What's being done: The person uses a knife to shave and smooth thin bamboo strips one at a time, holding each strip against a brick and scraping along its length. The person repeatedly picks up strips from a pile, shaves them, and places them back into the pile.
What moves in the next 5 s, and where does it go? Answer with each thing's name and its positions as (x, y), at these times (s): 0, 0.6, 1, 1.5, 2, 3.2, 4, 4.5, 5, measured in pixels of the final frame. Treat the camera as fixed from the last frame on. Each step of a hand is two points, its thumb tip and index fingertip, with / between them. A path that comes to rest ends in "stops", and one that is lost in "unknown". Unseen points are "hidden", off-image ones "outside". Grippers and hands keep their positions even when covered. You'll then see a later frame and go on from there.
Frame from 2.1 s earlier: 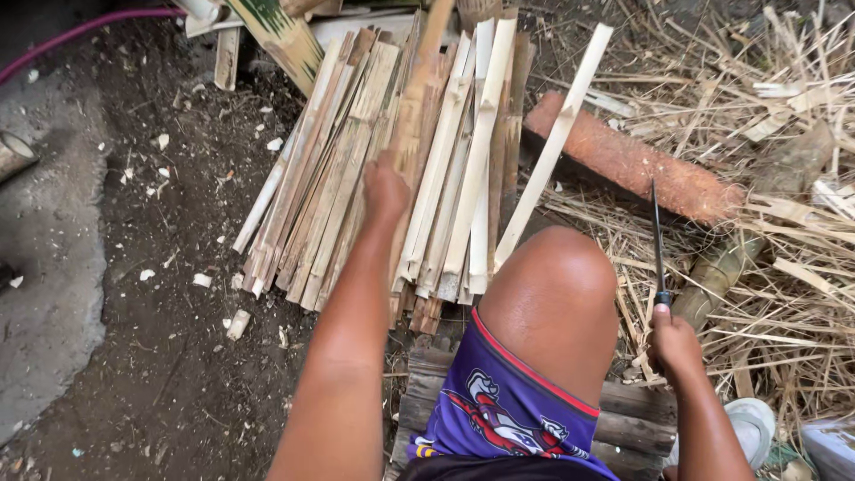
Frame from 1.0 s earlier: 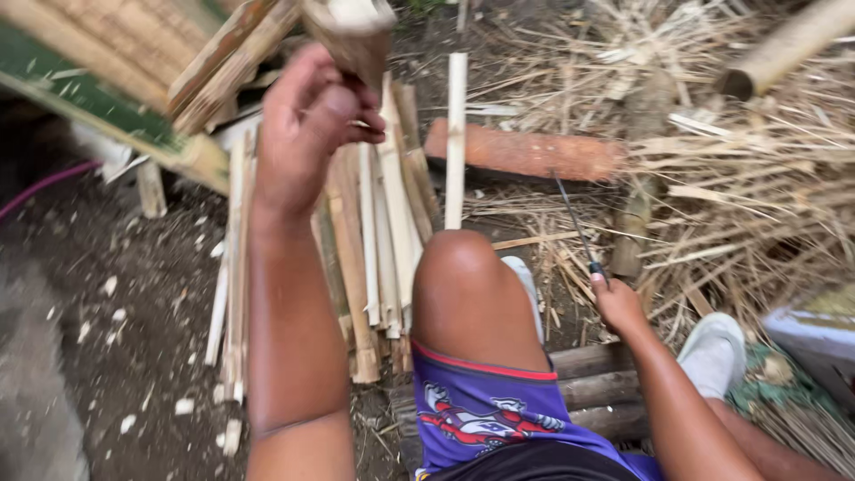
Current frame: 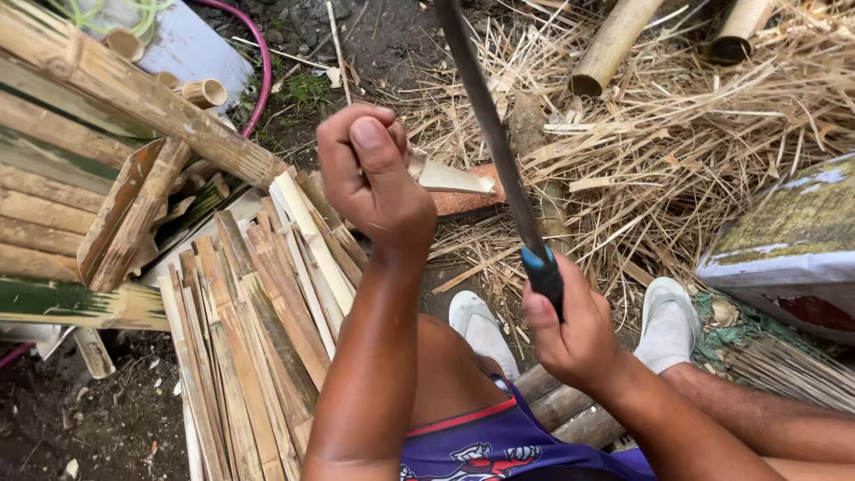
long knife with black and blue handle: (501, 154) (461, 167) (460, 163) (436, 148) (426, 197) (470, 191) (490, 200) (499, 218) (457, 177)
wide brown bamboo strip: (421, 168) (452, 158) (461, 153) (448, 150) (412, 133) (388, 120) (376, 120) (336, 141) (343, 138)
left hand: (367, 127)/(388, 122) (409, 117)/(423, 119) (425, 121)/(435, 120) (400, 104)/(411, 111) (337, 94)/(354, 101) (300, 86)/(331, 93) (285, 76)/(321, 84) (212, 93)/(273, 101) (254, 99)/(316, 111)
right hand: (532, 296)/(534, 263) (500, 259)/(511, 255) (494, 250)/(508, 244) (487, 256)/(495, 244) (472, 255)/(481, 240) (477, 233)/(490, 231) (503, 241)/(517, 242) (521, 275)/(530, 260) (464, 238)/(473, 243)

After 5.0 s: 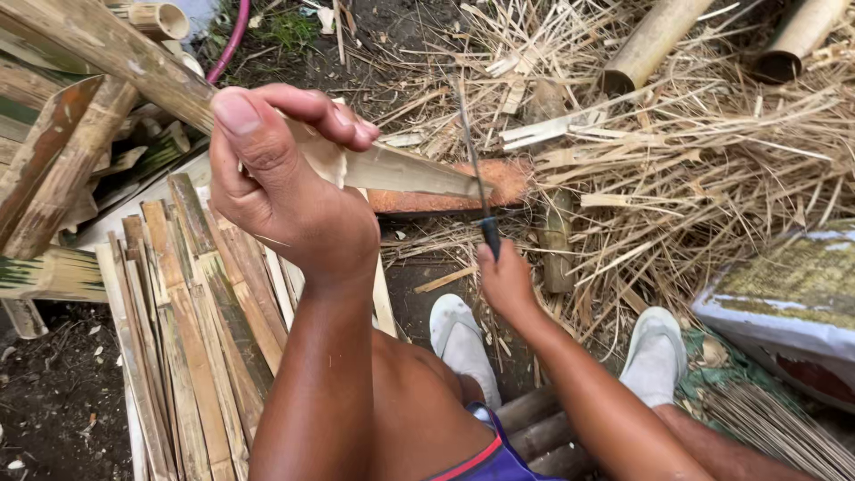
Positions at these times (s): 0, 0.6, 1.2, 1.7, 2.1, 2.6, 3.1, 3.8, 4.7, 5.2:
long knife with black and blue handle: (477, 174) (486, 196) (481, 183) (477, 188) (483, 195) (472, 186) (486, 187) (584, 206) (567, 229) (532, 235)
wide brown bamboo strip: (358, 163) (362, 158) (372, 163) (402, 148) (400, 165) (391, 166) (380, 153) (418, 67) (400, 96) (378, 85)
left hand: (229, 110)/(323, 121) (240, 100)/(325, 114) (282, 100)/(368, 142) (382, 160)/(360, 134) (381, 152)/(349, 134) (364, 139)/(325, 150) (337, 100)/(304, 117) (450, 125)/(438, 102) (464, 138)/(461, 119) (432, 114)/(439, 106)
right hand: (475, 247)/(484, 251) (497, 279)/(505, 275) (493, 281)/(499, 282) (498, 311)/(501, 304) (493, 281)/(499, 284) (489, 296)/(495, 296) (496, 272)/(504, 273) (565, 261)/(568, 274) (555, 304)/(554, 319) (537, 308)/(542, 303)

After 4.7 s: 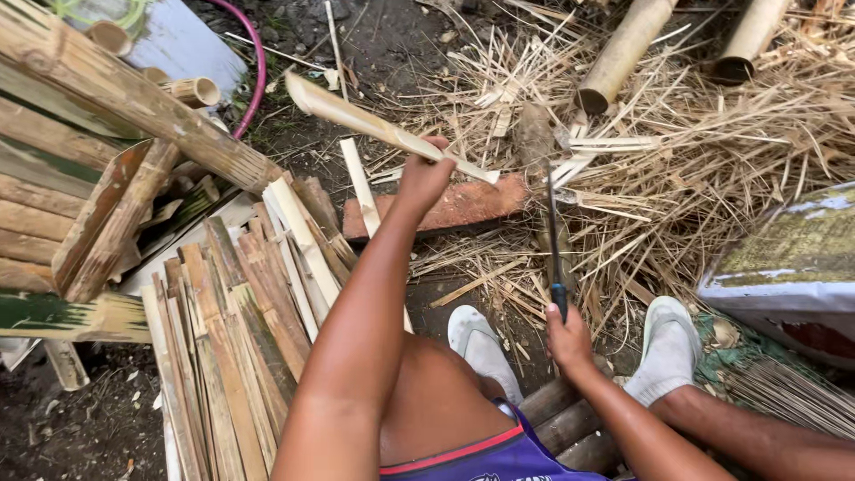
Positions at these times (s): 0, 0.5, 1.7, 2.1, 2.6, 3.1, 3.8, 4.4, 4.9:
long knife with black and blue handle: (553, 238) (521, 246) (480, 233) (435, 228) (429, 235) (495, 236) (481, 229) (461, 201) (480, 213)
wide brown bamboo strip: (394, 134) (375, 123) (409, 194) (405, 179) (386, 185) (409, 169) (415, 163) (386, 165) (363, 157)
left hand: (450, 163)/(446, 148) (420, 141)/(425, 136) (308, 176)/(329, 192) (315, 157)/(339, 177) (306, 152)/(321, 168) (346, 120)/(355, 138) (346, 114)/(359, 132) (307, 123)/(365, 134) (286, 117)/(348, 130)
right hand: (551, 307)/(553, 322) (533, 311)/(539, 308) (486, 267)/(490, 270) (483, 272)/(481, 268) (491, 274)/(490, 274) (499, 264)/(500, 273) (513, 278)/(512, 284) (504, 293)/(499, 303) (499, 276)/(498, 292)

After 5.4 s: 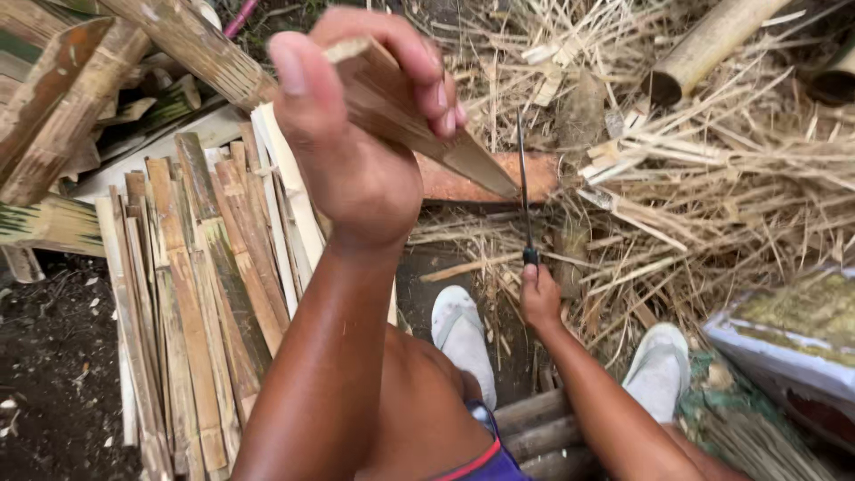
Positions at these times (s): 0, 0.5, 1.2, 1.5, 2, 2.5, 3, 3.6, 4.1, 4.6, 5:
long knife with black and blue handle: (524, 194) (520, 170) (525, 179) (523, 201) (503, 219) (508, 210) (515, 215) (508, 215) (522, 217) (577, 224) (573, 241)
wide brown bamboo strip: (414, 123) (461, 95) (457, 110) (458, 74) (423, 21) (184, 204) (196, 291) stops
pale bamboo strip with dark back: (393, 301) (393, 301) (393, 301) (393, 301) (393, 301) (393, 301) (393, 301) (400, 195) (407, 150) (623, 129) (592, 206)
left hand: (281, 54)/(419, 78) (474, 130)/(460, 94) (446, 50)/(439, 44) (514, 71)/(483, 64) (455, 41)/(412, 9) (226, 263)/(192, 247) (376, 253)/(371, 247) (418, 257)/(399, 247) (414, 121)/(414, 97) (485, 80)/(497, 49) (534, 118)/(517, 99)
right hand: (527, 262)/(525, 277) (531, 298)/(516, 298) (523, 246)/(513, 264) (527, 258)/(523, 280) (526, 260)/(522, 281) (533, 255)/(533, 275) (535, 263)/(534, 284) (533, 270)/(539, 289) (544, 272)/(546, 287) (581, 275)/(572, 298) (572, 307)/(579, 312)

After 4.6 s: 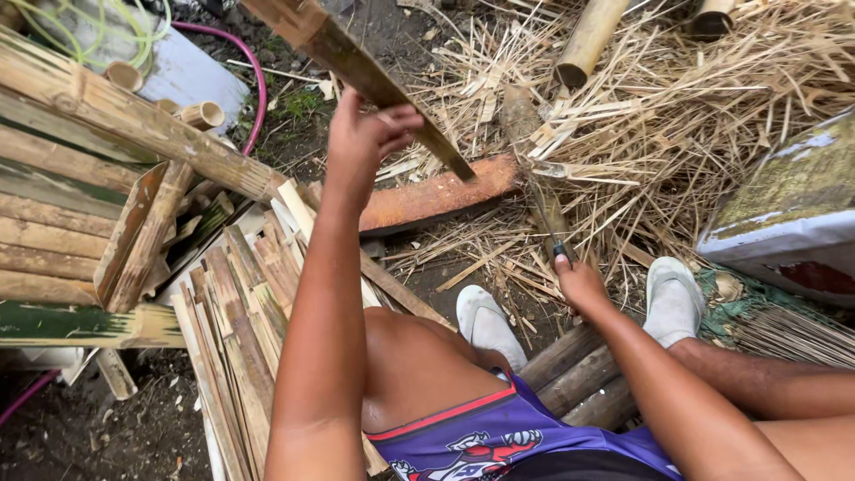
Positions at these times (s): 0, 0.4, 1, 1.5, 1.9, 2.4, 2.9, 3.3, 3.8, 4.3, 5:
long knife with black and blue handle: (542, 214) (536, 225) (507, 133) (462, 166) (466, 174) (475, 183) (422, 166) (419, 174) (468, 176) (461, 168) (490, 200)
pale bamboo strip with dark back: (367, 77) (402, 124) (427, 150) (445, 126) (447, 126) (414, 134) (403, 127) (390, 124) (387, 131) (375, 145) (336, 155)
left hand: (390, 112)/(394, 93) (446, 132)/(432, 125) (383, 115)/(387, 107) (402, 112)/(404, 125) (401, 114)/(402, 127) (338, 129)/(354, 135) (321, 114)/(344, 131) (321, 110)/(342, 125) (319, 107)/(336, 129) (284, 110)/(306, 125) (214, 133)/(244, 126)
right hand: (560, 254)/(564, 279) (555, 279)/(566, 284) (530, 274)/(540, 245) (510, 252)/(523, 238) (503, 243)/(515, 227) (503, 242)/(514, 244) (488, 253)/(498, 234) (482, 247)/(489, 232) (482, 224)/(494, 219) (490, 226)/(496, 222) (515, 258)/(528, 248)

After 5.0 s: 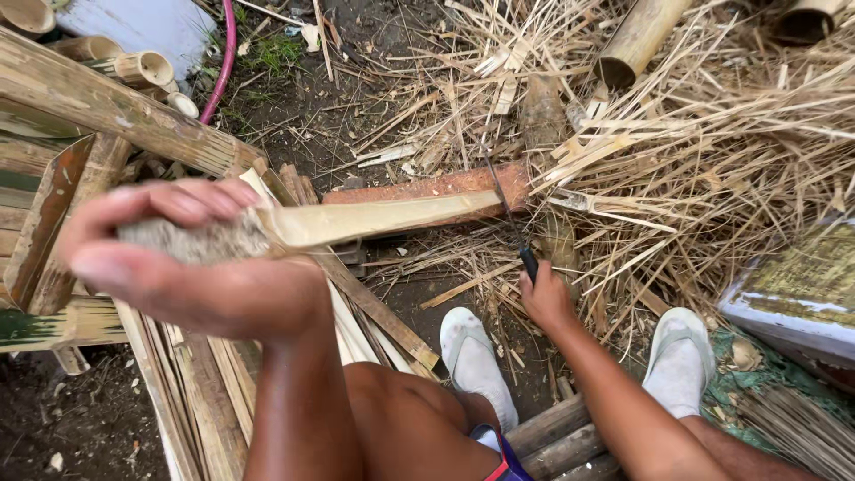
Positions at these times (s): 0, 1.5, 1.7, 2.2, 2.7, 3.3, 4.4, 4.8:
long knife with black and blue handle: (505, 203) (511, 219) (449, 236) (495, 237) (527, 231) (473, 185) (457, 170) (502, 175)
pale bamboo strip with dark back: (314, 223) (313, 267) (344, 286) (328, 299) (302, 288) (318, 279) (311, 259) (326, 254)
left hand: (90, 249)/(158, 208) (161, 241)/(241, 228) (217, 263)/(304, 262) (216, 267)/(300, 274) (163, 267)/(220, 195) (297, 285)/(283, 246) (279, 233)/(259, 245) (284, 212)/(261, 222)
right hand: (524, 275)/(540, 263) (516, 281)/(528, 283) (497, 346)/(507, 331) (501, 302)/(511, 295) (536, 292)/(551, 291) (503, 307)/(514, 304) (473, 293)/(487, 292) (506, 276)/(516, 278)

